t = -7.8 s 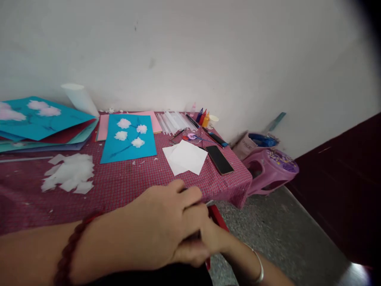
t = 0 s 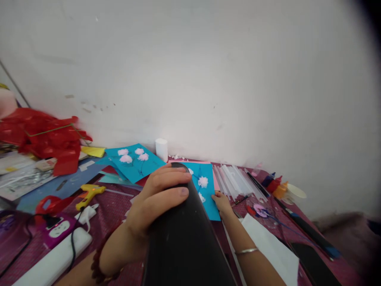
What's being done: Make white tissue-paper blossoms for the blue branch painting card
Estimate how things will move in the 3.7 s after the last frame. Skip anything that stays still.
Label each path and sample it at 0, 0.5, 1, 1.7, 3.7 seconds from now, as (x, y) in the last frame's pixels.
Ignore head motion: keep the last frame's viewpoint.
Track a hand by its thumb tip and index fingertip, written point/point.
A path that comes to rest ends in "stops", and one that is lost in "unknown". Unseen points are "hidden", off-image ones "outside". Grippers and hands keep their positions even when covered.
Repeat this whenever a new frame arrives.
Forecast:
blue branch card with four white blossoms: (199, 189) (202, 183) (203, 181) (202, 183) hidden
right hand: (210, 195)/(208, 193) (213, 194)/(213, 194) stops

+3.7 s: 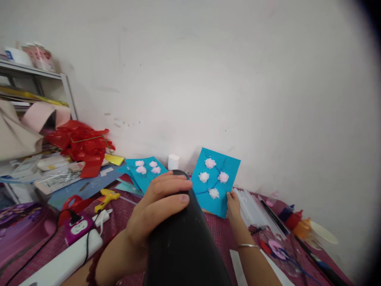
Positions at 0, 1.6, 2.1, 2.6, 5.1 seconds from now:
black thermos bottle: hidden (205, 263) hidden hidden (189, 203)
blue branch card with four white blossoms: hidden (218, 179) (218, 179) (218, 179) (211, 197)

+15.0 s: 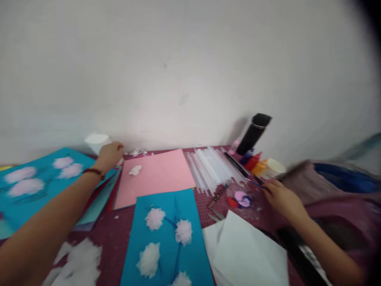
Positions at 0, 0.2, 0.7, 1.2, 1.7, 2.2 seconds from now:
small white tissue scraps: (136, 153) (136, 153) (141, 153) (145, 153) (134, 148) (135, 154)
left hand: (122, 148)/(122, 148) (114, 143)/(116, 140) (142, 152)/(140, 149) (147, 152)/(145, 151) (137, 150)/(135, 147) (138, 153)/(136, 151)
right hand: (261, 187)/(258, 187) (255, 184)/(252, 183) (251, 183)/(249, 183) unknown

